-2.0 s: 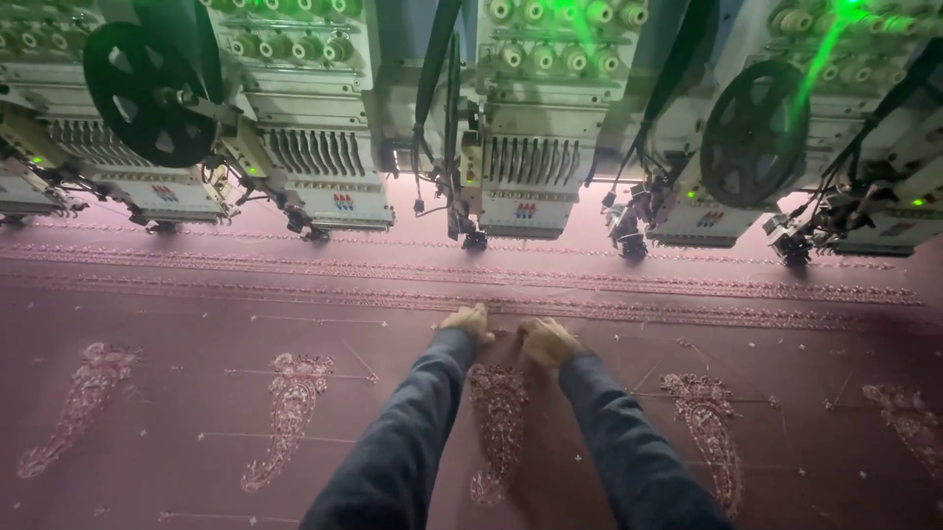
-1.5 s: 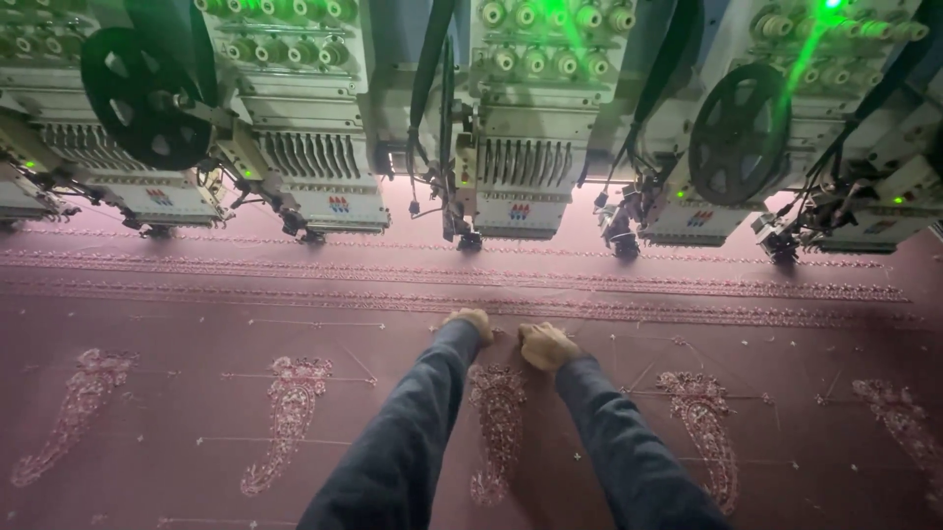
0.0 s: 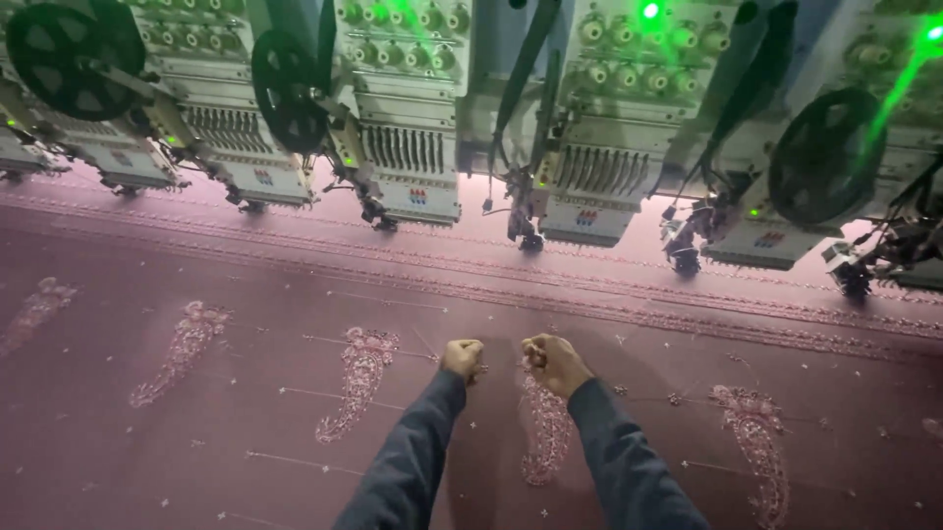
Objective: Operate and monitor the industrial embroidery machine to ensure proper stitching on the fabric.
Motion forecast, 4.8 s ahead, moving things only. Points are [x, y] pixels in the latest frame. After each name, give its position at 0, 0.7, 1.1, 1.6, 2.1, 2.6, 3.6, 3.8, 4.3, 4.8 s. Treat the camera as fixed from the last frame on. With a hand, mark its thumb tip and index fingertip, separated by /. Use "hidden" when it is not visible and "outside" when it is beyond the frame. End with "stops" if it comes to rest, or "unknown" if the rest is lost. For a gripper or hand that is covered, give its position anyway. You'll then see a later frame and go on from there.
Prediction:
loose pink thread scraps: [483, 367] [486, 344] [495, 353] [540, 397] hidden hidden [608, 457] [604, 451] hidden hidden
left hand: [487, 347]/[485, 344] [490, 354]/[489, 351] [487, 365]/[490, 357] [539, 394]/[545, 394] [528, 343]/[541, 334] [541, 425]/[526, 388] [587, 448]/[590, 444] [584, 447]/[588, 434] [547, 400]/[548, 401] [557, 404]/[559, 392]
right hand: [531, 343]/[523, 345] [495, 317]/[488, 322] [504, 332]/[506, 331] [573, 376]/[568, 371] [553, 425]/[552, 380] [571, 406]/[604, 370] [624, 485]/[632, 451] [617, 464]/[616, 458] [597, 433]/[599, 422] [567, 412]/[576, 409]

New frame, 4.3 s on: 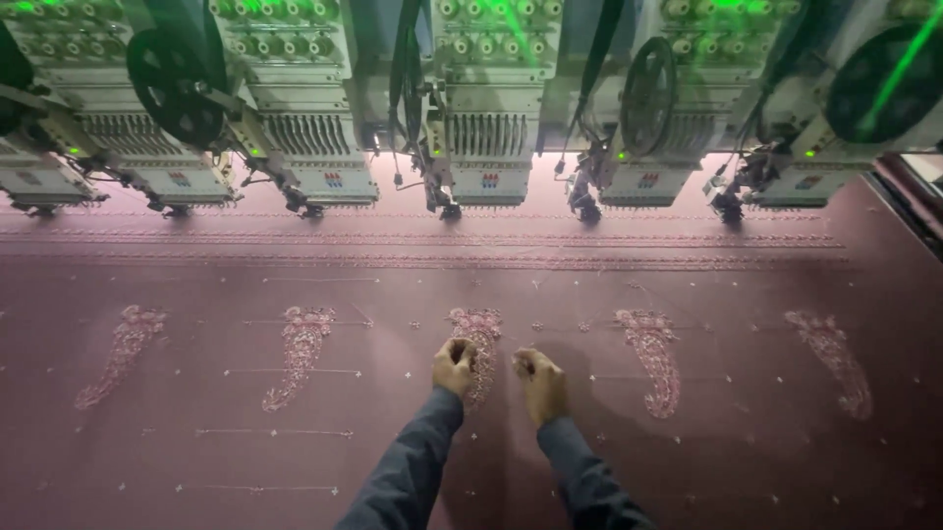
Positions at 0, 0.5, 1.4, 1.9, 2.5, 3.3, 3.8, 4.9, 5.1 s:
loose pink thread scraps: hidden hidden hidden hidden [462, 395] [407, 519] outside outside outside
left hand: [475, 346]/[476, 346] [483, 347]/[484, 336] [483, 341]/[483, 336] [500, 364]/[499, 353] [460, 382]/[464, 372] [405, 515]/[423, 488] outside outside outside
right hand: [513, 362]/[515, 354] [499, 356]/[507, 353] [504, 349]/[499, 346] [522, 346]/[521, 342] [466, 409]/[457, 387] outside/[402, 527] outside outside outside

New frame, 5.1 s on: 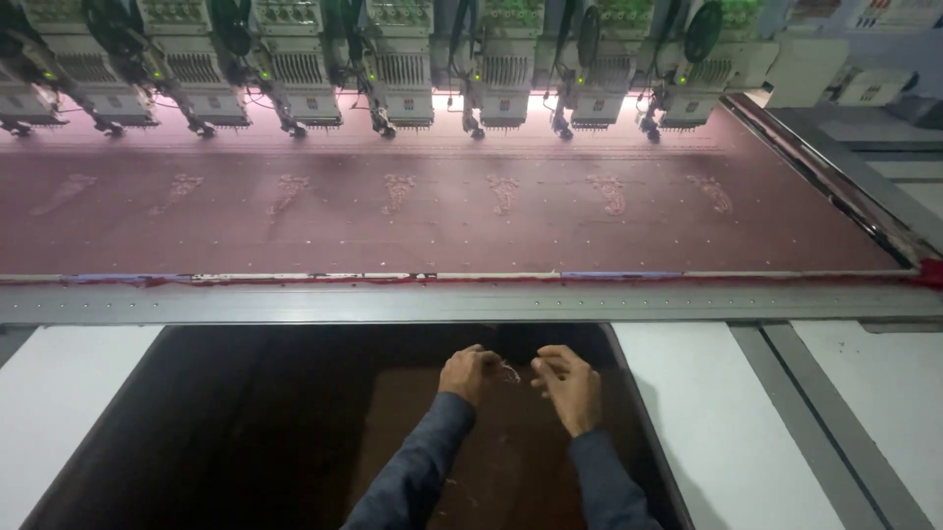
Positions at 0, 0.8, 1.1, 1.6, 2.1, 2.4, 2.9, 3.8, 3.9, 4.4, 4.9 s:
loose pink thread scraps: [511, 371] [477, 328] [492, 322] hidden hidden hidden hidden hidden hidden hidden hidden
left hand: [490, 369]/[499, 364] [472, 343]/[479, 331] [486, 333]/[492, 325] [521, 285]/[527, 279] [531, 277]/[530, 281] [519, 280]/[527, 274] [484, 282]/[487, 280] [436, 347]/[435, 339] [438, 341]/[433, 339] [441, 300]/[451, 301] [496, 252]/[497, 242]
right hand: [538, 366]/[538, 356] [481, 332]/[477, 328] [494, 323]/[494, 318] [542, 280]/[542, 273] [543, 278]/[543, 276] [541, 279]/[539, 276] [501, 275]/[502, 283] [458, 337]/[451, 336] [455, 331]/[454, 331] [469, 291]/[464, 292] [518, 239]/[515, 231]

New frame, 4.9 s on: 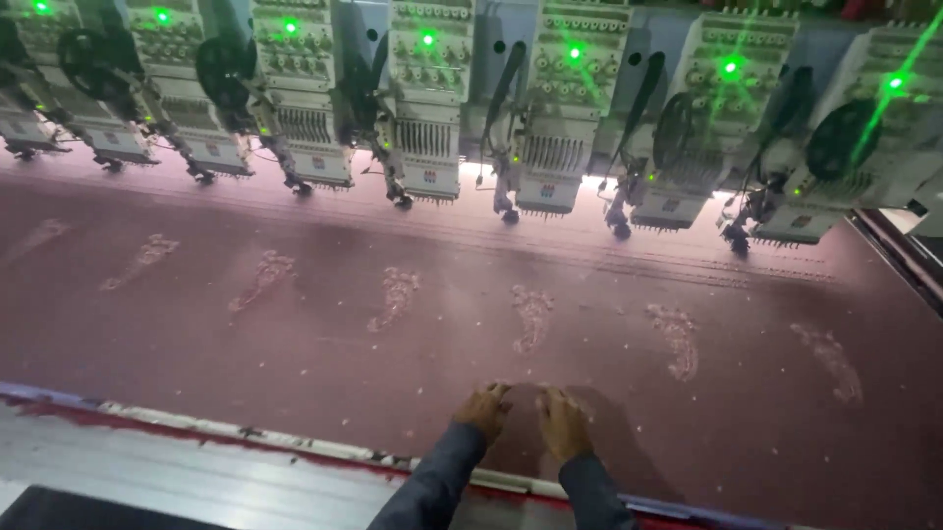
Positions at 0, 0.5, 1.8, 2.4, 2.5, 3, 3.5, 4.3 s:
left hand: [508, 404]/[512, 387] [528, 359]/[520, 331] [525, 288]/[528, 280] [564, 325]/[567, 322] [563, 323]/[565, 318] [587, 314]/[587, 312] [589, 318]/[587, 307] [572, 286]/[569, 284]
right hand: [539, 402]/[537, 385] [541, 366]/[557, 346] [532, 298]/[534, 278] [600, 316]/[604, 304] [595, 317]/[599, 309] [595, 307]/[599, 309] [594, 316]/[592, 310] [610, 281]/[611, 272]

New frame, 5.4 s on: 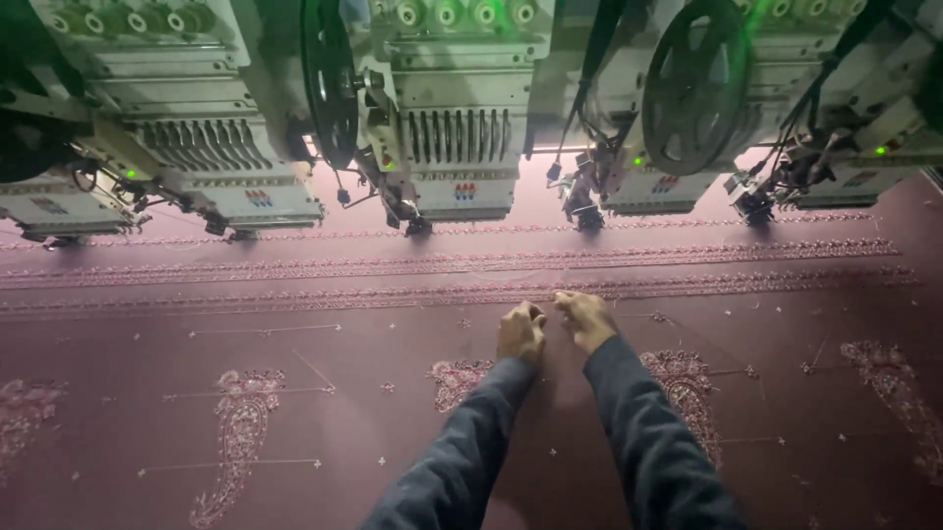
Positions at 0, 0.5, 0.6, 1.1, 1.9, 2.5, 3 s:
left hand: [544, 317]/[539, 317] [551, 314]/[543, 302] [547, 307]/[544, 298] [548, 315]/[549, 303] [547, 381]/[549, 376] [465, 342]/[466, 338] [452, 400]/[460, 405]
right hand: [550, 294]/[555, 290] [581, 317]/[579, 313] [580, 317]/[577, 313] [546, 292]/[554, 297] [596, 372]/[580, 364] [572, 443]/[559, 438] [552, 481]/[533, 478]

